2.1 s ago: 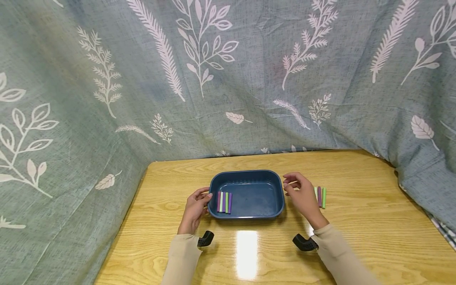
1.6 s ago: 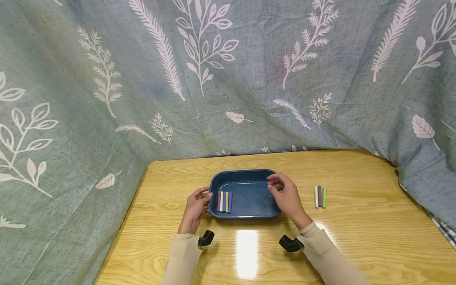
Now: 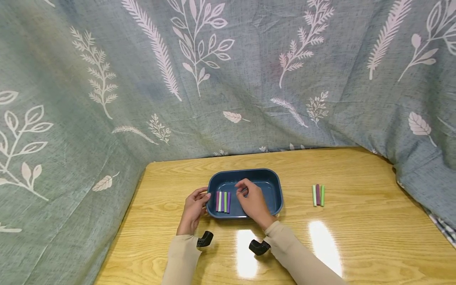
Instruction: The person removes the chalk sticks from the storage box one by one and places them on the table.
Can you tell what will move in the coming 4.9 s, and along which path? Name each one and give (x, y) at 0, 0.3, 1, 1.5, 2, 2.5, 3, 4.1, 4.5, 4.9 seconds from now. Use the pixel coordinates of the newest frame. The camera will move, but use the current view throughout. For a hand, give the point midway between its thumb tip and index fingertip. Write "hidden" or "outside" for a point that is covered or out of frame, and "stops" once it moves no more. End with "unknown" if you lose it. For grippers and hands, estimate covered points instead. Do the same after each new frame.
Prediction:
purple chalk stick: (229, 203) (229, 203) (229, 203) (229, 203) (230, 202) (230, 205) (230, 203) (250, 191) (267, 186) (285, 186)
right hand: (231, 190) (225, 191) (222, 195) (223, 198) (223, 202) (224, 201) (224, 199) (244, 184) (262, 179) (281, 178)

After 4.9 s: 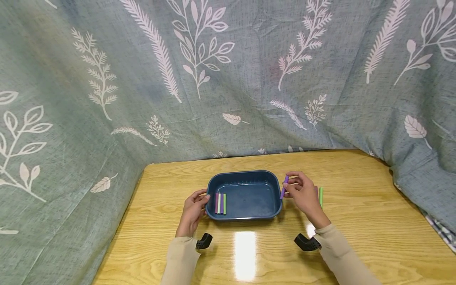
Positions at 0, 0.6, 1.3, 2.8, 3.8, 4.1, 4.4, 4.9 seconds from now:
purple chalk stick: (284, 188) (309, 189) (328, 192) (330, 199) hidden hidden (324, 199) (324, 199)
right hand: (280, 180) (305, 181) (324, 186) (326, 192) (309, 184) (294, 182) (282, 183) (265, 185)

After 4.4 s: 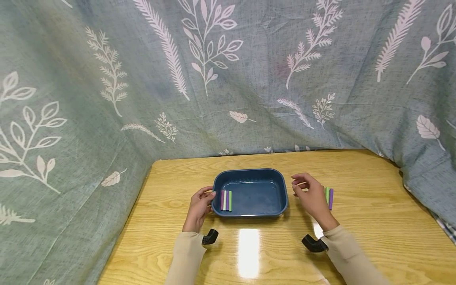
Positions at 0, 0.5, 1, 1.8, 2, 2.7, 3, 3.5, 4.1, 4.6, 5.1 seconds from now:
right hand: (288, 181) (271, 183) (257, 188) (240, 190) (237, 190) (227, 190) (225, 190) (226, 194) (226, 196) stops

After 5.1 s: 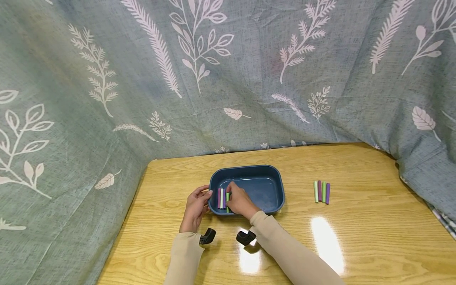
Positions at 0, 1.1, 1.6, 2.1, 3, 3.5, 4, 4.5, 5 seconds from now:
green chalk stick: (228, 203) (244, 188) (268, 183) (288, 182) (323, 186) (337, 191) (334, 195) (330, 195) (329, 196)
right hand: (222, 199) (239, 183) (264, 177) (286, 176) (321, 181) (335, 185) (332, 190) (332, 190) (324, 185)

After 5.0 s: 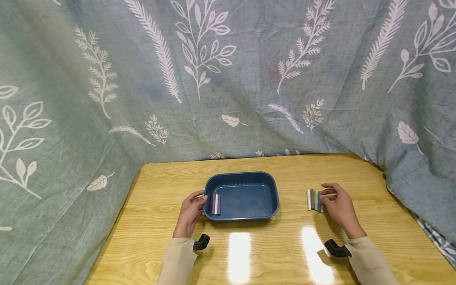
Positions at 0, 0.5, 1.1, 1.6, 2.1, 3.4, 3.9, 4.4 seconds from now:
right hand: (317, 192) (287, 185) (252, 187) (232, 193) (225, 193) (213, 199) (213, 203) (214, 207)

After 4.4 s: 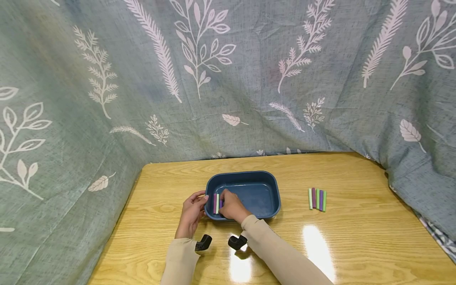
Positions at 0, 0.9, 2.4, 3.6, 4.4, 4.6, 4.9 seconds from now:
purple chalk stick: (221, 204) (228, 199) (299, 188) (333, 198) (330, 199) stops
right hand: (215, 206) (223, 195) (295, 184) (330, 194) (314, 186) (302, 185) (288, 184)

